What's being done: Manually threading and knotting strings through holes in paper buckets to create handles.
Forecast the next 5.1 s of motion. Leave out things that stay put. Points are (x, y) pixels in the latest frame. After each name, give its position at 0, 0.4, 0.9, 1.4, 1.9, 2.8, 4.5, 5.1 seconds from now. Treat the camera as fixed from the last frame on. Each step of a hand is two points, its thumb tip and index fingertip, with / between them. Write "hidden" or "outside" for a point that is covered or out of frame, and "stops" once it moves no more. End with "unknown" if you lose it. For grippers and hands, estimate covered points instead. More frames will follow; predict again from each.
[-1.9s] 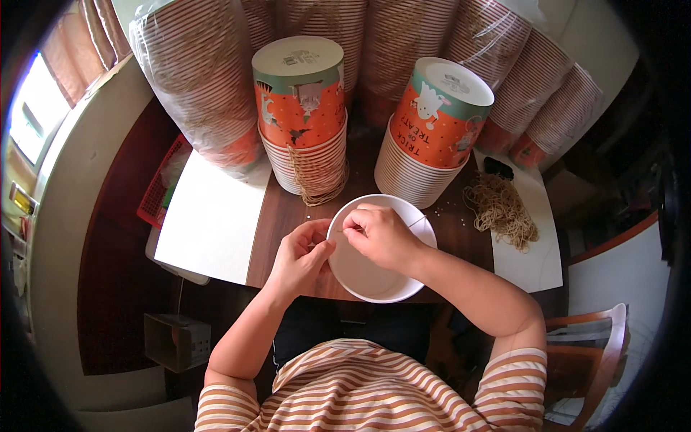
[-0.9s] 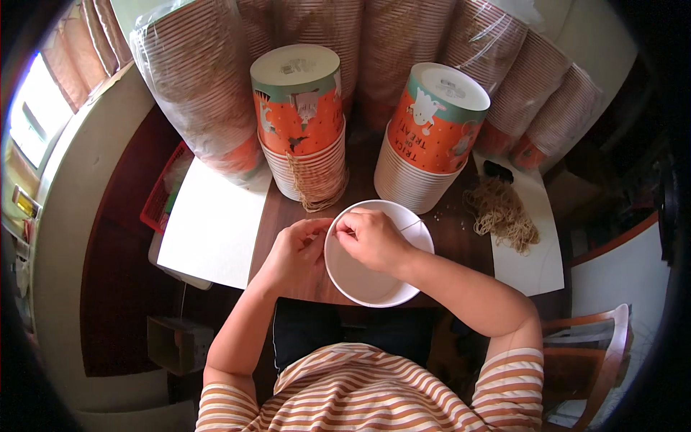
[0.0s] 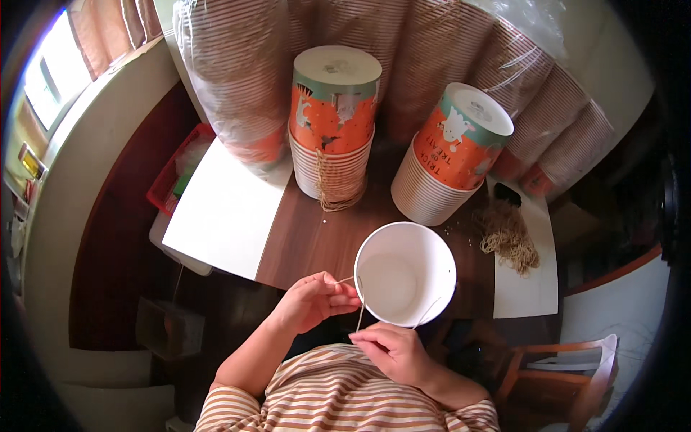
orange paper bucket with white interior: (404, 275) (398, 254) (386, 247) (381, 245) (377, 241) (365, 237) stops
piece of tan twine: (360, 316) (360, 294) (368, 296) (369, 295) (365, 293) (360, 291) stops
left hand: (332, 285)/(335, 291) (348, 305)/(350, 306) (353, 316)/(356, 304) (358, 303)/(369, 293) (359, 303)/(358, 295) (356, 296)/(355, 298) (355, 298)/(355, 291) (351, 297)/(350, 294)
right hand: (362, 343)/(357, 336) (354, 312)/(354, 305) (366, 306)/(369, 302) (368, 309)/(371, 304) (373, 300)/(375, 297) (363, 296)/(356, 291) (366, 287)/(359, 285) (365, 286)/(358, 284)

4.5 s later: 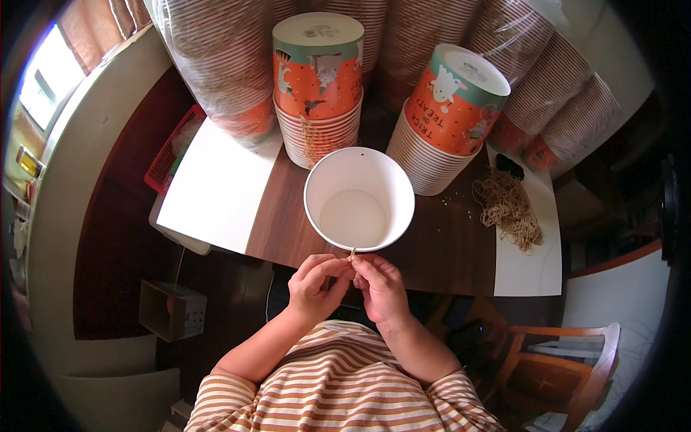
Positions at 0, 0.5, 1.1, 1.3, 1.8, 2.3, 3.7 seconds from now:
orange paper bucket with white interior: (358, 202) (360, 202) (342, 201) (342, 200) (326, 201) (334, 200) (339, 197)
piece of tan twine: (352, 256) (349, 258) (349, 256) (350, 255) (346, 256) (349, 269) (356, 281)
left hand: (346, 270)/(344, 262) (341, 268)/(341, 266) (334, 262)/(337, 260) (335, 261)/(339, 262) (338, 271)/(344, 270) (343, 284)/(347, 287) (291, 309)/(298, 316)
right hand: (357, 258)/(350, 256) (356, 257)/(349, 255) (360, 251)/(363, 250) (361, 247)/(368, 247) (349, 265)/(348, 264) (353, 250)/(350, 252) (414, 244)/(407, 248)

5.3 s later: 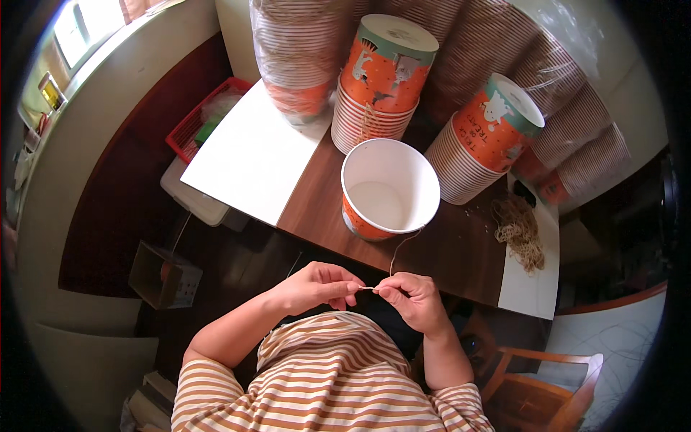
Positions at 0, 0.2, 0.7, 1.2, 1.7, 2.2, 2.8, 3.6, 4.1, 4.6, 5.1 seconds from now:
orange paper bucket with white interior: (388, 191) (388, 191) (388, 191) (388, 191) (388, 191) (388, 191) (388, 191) (405, 216) (405, 217) (410, 213) (410, 213)
piece of tan twine: (391, 267) (392, 266) (396, 262) (396, 261) (393, 266) (397, 262) (419, 240) (380, 182) (377, 189) (373, 194) (375, 197)
left hand: (354, 279)/(360, 289) (358, 287)/(361, 295) (358, 287)/(358, 295) (361, 291)/(362, 295) (358, 298)/(359, 298) (361, 300)/(361, 295) (367, 272)/(369, 267) (360, 192)/(364, 189) (354, 190)/(358, 186) (366, 200)/(367, 192) (360, 202)/(369, 192)
right hand: (381, 289)/(381, 289) (381, 289)/(381, 287) (363, 297)/(361, 279) (372, 290)/(376, 286) (368, 299)/(374, 295) (370, 298)/(376, 293) (382, 270)/(387, 264) (379, 184)/(380, 184) (378, 190)/(381, 191) (377, 197)/(380, 199) (377, 202)/(373, 200)

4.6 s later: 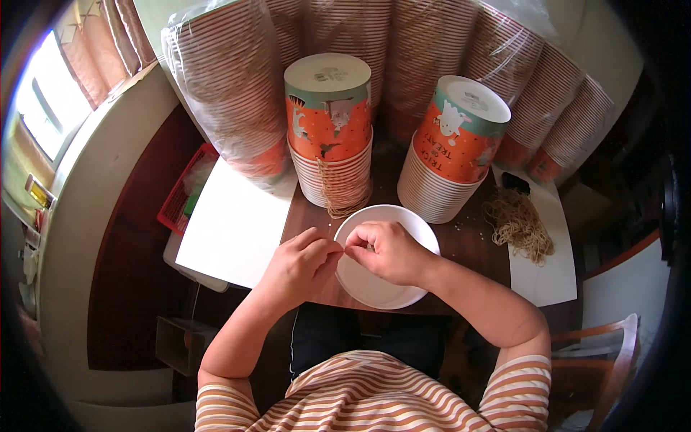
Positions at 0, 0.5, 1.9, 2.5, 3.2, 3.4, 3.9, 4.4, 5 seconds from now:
orange paper bucket with white interior: (385, 258) (385, 258) (386, 258) (391, 270) (394, 249) (395, 249) (392, 254) (389, 254) (371, 251)
piece of tan twine: (343, 249) (346, 252) (340, 239) (359, 284) (368, 288) (365, 284) (363, 288) (357, 292) (354, 287)
left hand: (338, 258)/(336, 250) (334, 260)/(338, 250) (327, 246)/(333, 235) (331, 284)/(336, 282) (353, 279)/(359, 279) (361, 285)/(366, 277) (350, 290)/(352, 290) (349, 301)/(345, 295) (357, 303)/(355, 298)
right hand: (348, 252)/(352, 251) (349, 257)/(346, 255) (346, 239)/(347, 238) (353, 320)/(360, 263) (383, 288)/(390, 279) (372, 280)/(376, 274) (381, 295)/(379, 287) (369, 304)/(370, 300) (374, 307)/(375, 304)

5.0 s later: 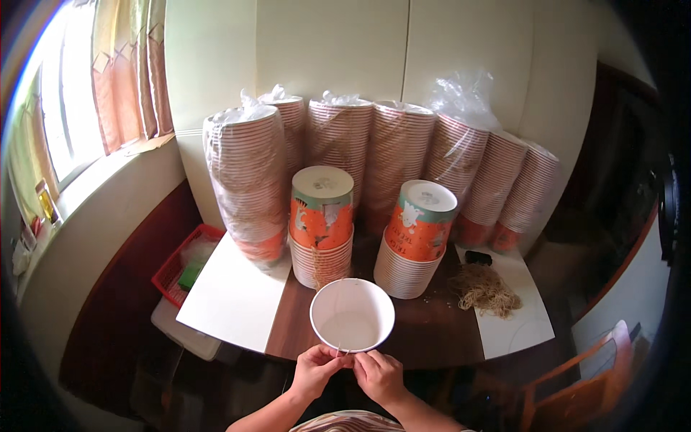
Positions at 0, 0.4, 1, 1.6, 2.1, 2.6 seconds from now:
orange paper bucket with white interior: (352, 316) (335, 313) (337, 314) (330, 315) (332, 319) (334, 319)
piece of tan twine: (339, 345) (326, 326) (325, 329) (320, 327) (328, 335) (329, 329)
right hand: (356, 360)/(357, 356) (345, 355)/(344, 349) (345, 354)/(342, 349) (346, 355)/(340, 356) stops

